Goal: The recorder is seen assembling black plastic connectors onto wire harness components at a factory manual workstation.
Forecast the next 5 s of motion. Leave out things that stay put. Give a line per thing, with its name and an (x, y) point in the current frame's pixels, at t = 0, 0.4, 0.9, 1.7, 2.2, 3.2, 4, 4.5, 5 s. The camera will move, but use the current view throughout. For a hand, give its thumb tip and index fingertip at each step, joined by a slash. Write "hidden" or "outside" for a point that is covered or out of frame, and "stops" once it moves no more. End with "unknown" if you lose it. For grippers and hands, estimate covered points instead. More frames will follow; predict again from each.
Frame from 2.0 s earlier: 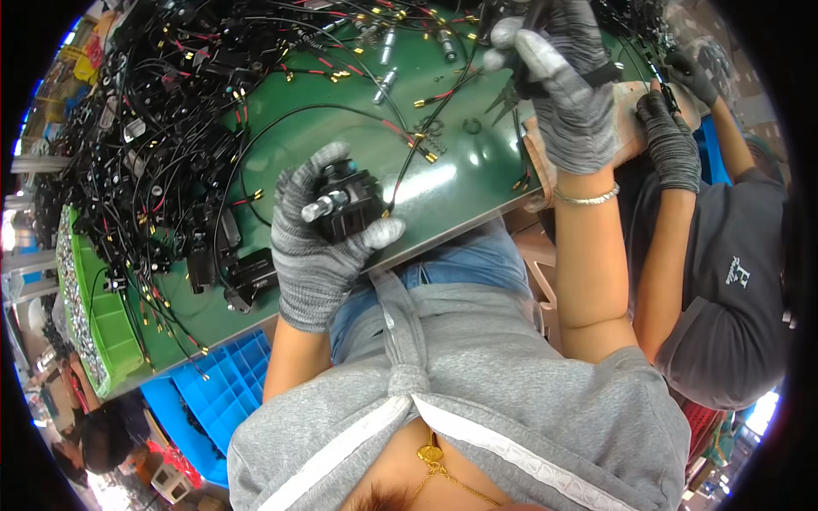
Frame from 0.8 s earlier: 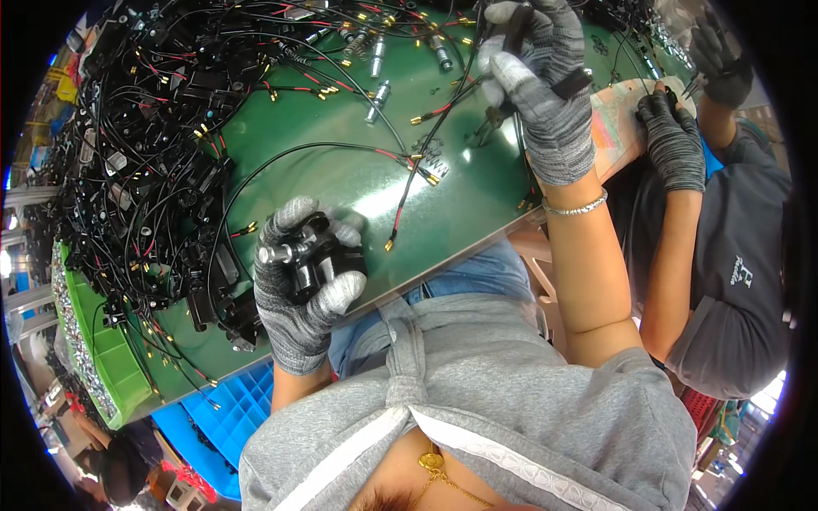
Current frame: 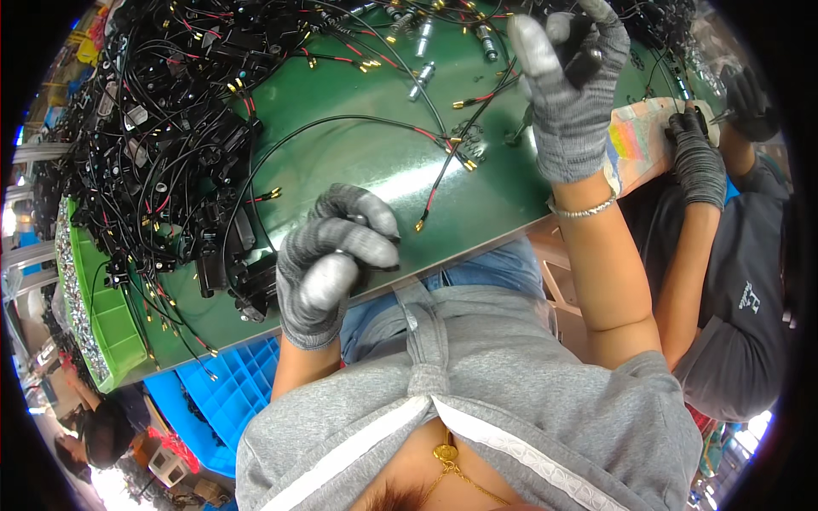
black-handled circlip pliers: (550, 83) (545, 83) (546, 87) (538, 82) (516, 154) (358, 274) (323, 256) (211, 331) hidden
black brake housing with cable: (351, 255) (369, 260) (367, 256) (363, 244) (359, 248) (377, 246) (368, 244) (377, 240) (385, 236)
silver piston with spring: hidden hidden (345, 243) (336, 233) (329, 236) (377, 233) hidden hidden hidden
left hand: (341, 276)/(384, 257) (356, 277)/(399, 262) (365, 267)/(388, 228) (360, 226)/(372, 200) (350, 233)/(362, 204) (325, 247)/(382, 169) (315, 232)/(375, 171) (354, 206)/(386, 198) (392, 226)/(392, 195)
right hand: (512, 33)/outside (493, 42)/outside (516, 31)/outside (502, 42)/outside (592, 167)/(516, 30) unknown

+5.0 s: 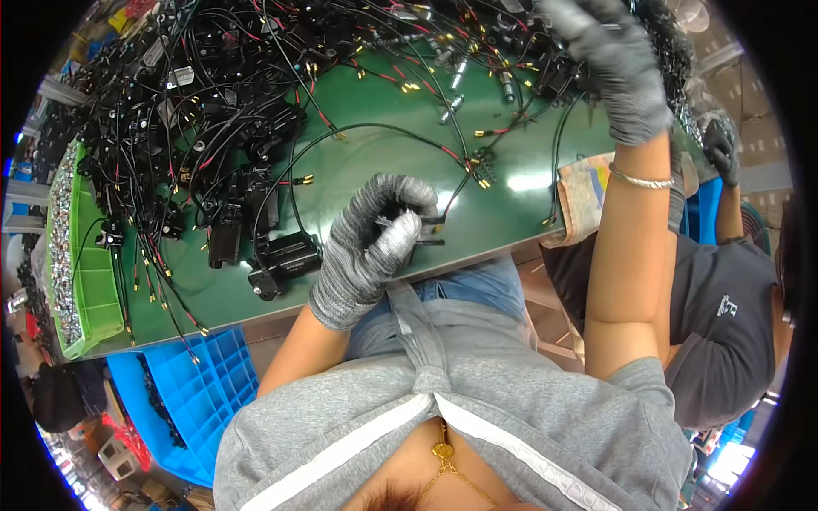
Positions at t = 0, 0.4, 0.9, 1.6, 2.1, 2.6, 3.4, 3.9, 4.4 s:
black-handled circlip pliers: hidden hidden hidden (472, 233) (470, 183) (484, 181) (450, 212) (429, 222) (446, 219)
left hand: (416, 220)/(416, 197) (417, 234)/(426, 218) (410, 238)/(423, 215) (374, 199)/(409, 170) (365, 198)/(399, 172) (384, 196)/(411, 171) (390, 191)/(409, 166) (425, 232)/(423, 163) (427, 232)/(408, 168)
right hand: (547, 11)/outside (424, 29)/(423, 24) (498, 38)/(489, 24) (435, 232)/(414, 203) (425, 200)/(393, 96) (569, 102)/(593, 1) (547, 187)/(540, 7) (514, 230)/(522, 15) (533, 245)/(562, 19)

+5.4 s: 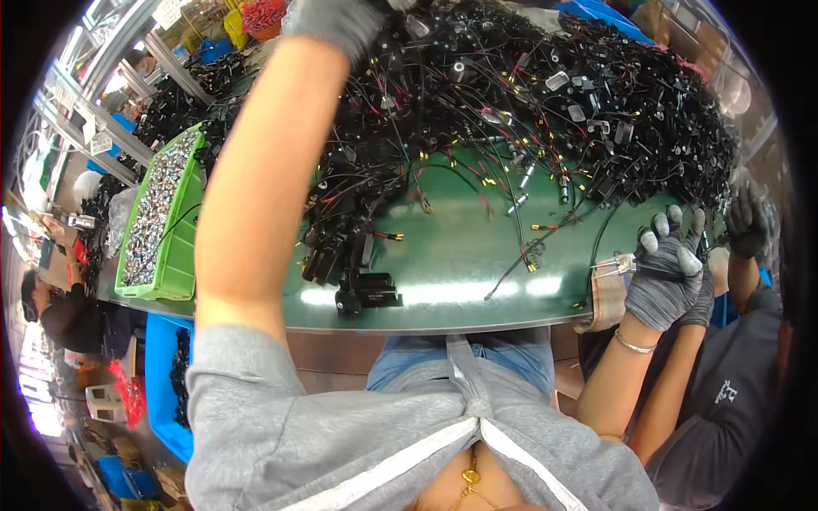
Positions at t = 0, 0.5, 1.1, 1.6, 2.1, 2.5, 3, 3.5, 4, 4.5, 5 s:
black-handled circlip pliers: (635, 261) (647, 281) (590, 258) (573, 215) (557, 180) (594, 214) (533, 244) (597, 258) (583, 278) (497, 257) (589, 226)
black brake housing with cable: (367, 293) (367, 293) (367, 293) (367, 293) (364, 295) (397, 291) (449, 279) (439, 281) (438, 254) (455, 260) (457, 267)
silver piston with spring: (527, 176) (527, 176) (527, 176) (527, 176) (540, 169) (571, 181) (496, 223) (560, 233) (541, 256) (458, 242) (453, 257)
left hand: outside (376, 189)/(388, 155) (373, 292)/(382, 265) (368, 314)/(358, 294) (387, 310)/(370, 288) (403, 300)/(392, 273) (449, 278)/(481, 227) (434, 310)/(454, 265) (450, 282)/(429, 240) (473, 280)/(453, 251) (478, 282)/(453, 244)
right hand: (683, 261)/(695, 210) (691, 270)/(696, 224) (572, 239)/(566, 228) (543, 201)/(536, 190) (553, 175)/(543, 157) (569, 193)/(565, 171) (491, 245)/(501, 200) (557, 240)/(573, 202) (535, 260)/(552, 223) (462, 261)/(457, 229) (559, 217)/(595, 162)

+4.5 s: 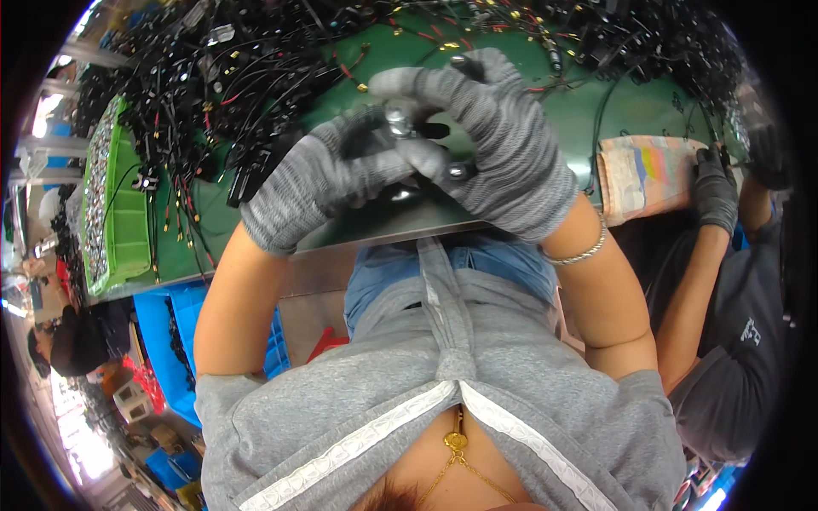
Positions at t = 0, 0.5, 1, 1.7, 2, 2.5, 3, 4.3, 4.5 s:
black-handled circlip pliers: (460, 134) (600, 81) (582, 97) (571, 87) (560, 79) (562, 92) (589, 130) (485, 79) (431, 94)
black brake housing with cable: (399, 147) (404, 158) (405, 145) (405, 157) (409, 166) (403, 147) (413, 166) stops
silver piston with spring: (397, 121) (402, 143) (377, 157) (399, 135) (407, 146) (378, 126) hidden (408, 155) (408, 157)
left hand: (429, 172)/(403, 137) (443, 172)/(399, 127) (450, 189)/(406, 108) (448, 199)/(413, 114) (440, 198)/(413, 127) (433, 180)/(408, 109) (377, 131)/(419, 156) (369, 115)/(433, 111) (363, 113)/(432, 112)
right hand: (410, 147)/(388, 101) (549, 66)/outside (609, 60)/(673, 29) (581, 42)/(616, 13) (558, 34)/outside (568, 56)/(599, 11) (592, 93)/(617, 42) (654, 22)/outside (561, 32)/outside

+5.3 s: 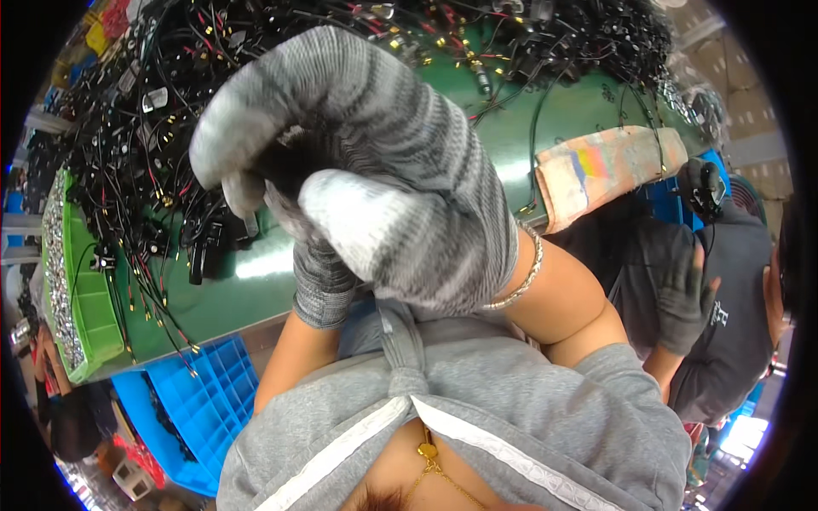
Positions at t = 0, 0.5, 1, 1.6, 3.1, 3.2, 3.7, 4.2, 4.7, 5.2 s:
black-handled circlip pliers: (288, 172) (504, 24) hidden hidden (465, 190) (467, 188) (463, 165) (442, 195) (401, 207) (583, 150)
black brake housing with cable: (375, 223) (376, 223) (376, 224) (380, 226) (384, 231) (386, 230) (393, 229) (388, 221) (381, 222) (385, 231)
left hand: (336, 192)/(359, 183) (381, 221)/(380, 186) (379, 227)/(375, 188) (387, 231)/(381, 195) (366, 202)/(385, 164) (366, 200)/(387, 165) (366, 202)/(390, 164) (386, 222)/(391, 165) (387, 234)/(381, 169) (377, 212)/(380, 166)
right hand: (279, 223)/(230, 116) (481, 24)/(478, 9) (516, 18)/(514, 11) (458, 43)/(455, 31) (603, 115)/(577, 1) (606, 112)/(583, 1) (632, 165)/(537, 26) (606, 125)/outside (575, 229)/outside (694, 187)/(666, 34)

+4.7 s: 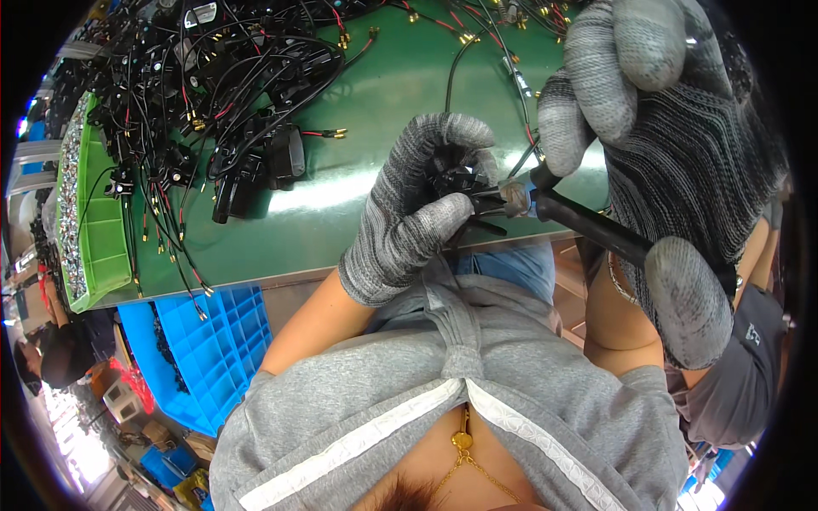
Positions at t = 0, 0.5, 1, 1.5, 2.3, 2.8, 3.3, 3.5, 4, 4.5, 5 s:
black-handled circlip pliers: (565, 202) (707, 192) (692, 222) (658, 113) (586, 25) (621, 157) (642, 173) (596, 165) (594, 148) (621, 121) (645, 161)
black brake housing with cable: (282, 153) (282, 153) (282, 153) (280, 152) (394, 179) (444, 184) (433, 183) (426, 189) (434, 195) (450, 194) (448, 178)
black brake housing with cable: (236, 185) (236, 185) (236, 185) (247, 184) (268, 183) (311, 154) stops
silver piston with spring: hidden hidden hidden hidden outside (574, 119) (579, 124) (516, 143) (451, 161) (450, 165) (439, 159)
left hand: (470, 206)/(471, 129) (470, 179)/(476, 127) outside (292, 149)/(255, 105) (443, 216)/(380, 153) (455, 207)/(449, 131) (455, 217)/(434, 129) (456, 215)/(431, 132) (453, 216)/(435, 135) (486, 212)/(449, 136) (461, 179)/(462, 136)

